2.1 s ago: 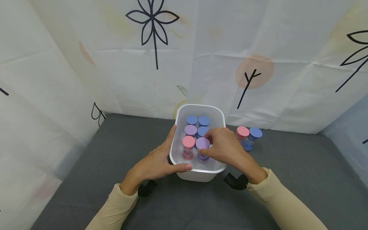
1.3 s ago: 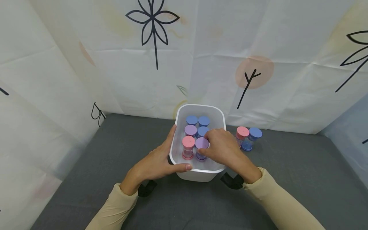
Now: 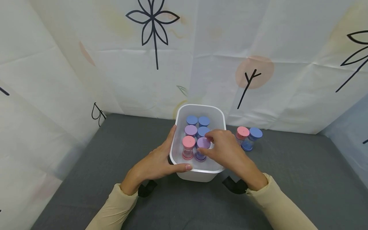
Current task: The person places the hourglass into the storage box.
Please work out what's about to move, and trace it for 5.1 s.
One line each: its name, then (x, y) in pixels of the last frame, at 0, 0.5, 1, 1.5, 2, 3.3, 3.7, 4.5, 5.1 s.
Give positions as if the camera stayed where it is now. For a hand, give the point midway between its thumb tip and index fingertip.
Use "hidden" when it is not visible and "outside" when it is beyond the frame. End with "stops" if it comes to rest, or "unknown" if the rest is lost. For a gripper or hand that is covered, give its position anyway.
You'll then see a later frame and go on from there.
blue hourglass: (252, 139) (252, 139) (252, 139) (252, 139) (252, 139) (254, 141) (259, 139) (269, 135) (242, 144)
right hand: (201, 146) (215, 138) (225, 135) (246, 127) (259, 126) (254, 133) (258, 131) (269, 125) (244, 134)

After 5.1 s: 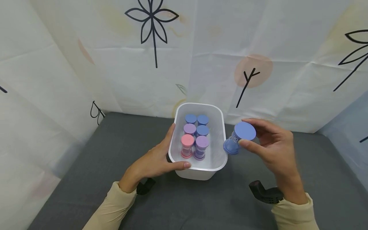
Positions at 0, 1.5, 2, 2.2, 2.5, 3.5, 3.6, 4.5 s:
blue hourglass: (239, 137) (192, 153) (188, 155) stops
right hand: (243, 133) (186, 152) (185, 157) (185, 159) (184, 160) (184, 159) (184, 159) (197, 147)

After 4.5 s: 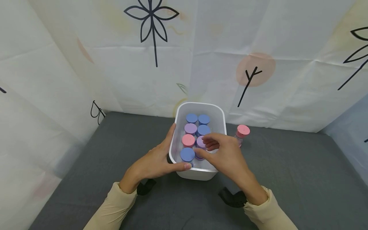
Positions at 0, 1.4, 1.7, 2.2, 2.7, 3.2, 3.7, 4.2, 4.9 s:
pink hourglass: (241, 135) (241, 135) (241, 135) (241, 135) (239, 137) (240, 136) (240, 136) (241, 132) (250, 125)
right hand: (197, 147) (247, 120) (249, 120) (244, 126) (241, 129) (242, 130) (241, 130) (242, 127) (257, 120)

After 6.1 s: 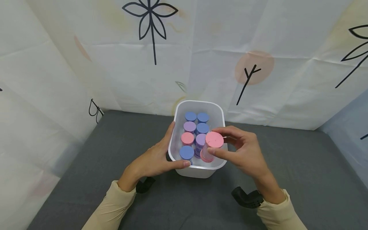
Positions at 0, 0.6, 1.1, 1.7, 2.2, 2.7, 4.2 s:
pink hourglass: (211, 146) (203, 152) (203, 153) stops
right hand: (211, 143) (200, 152) (200, 154) (198, 158) (201, 160) stops

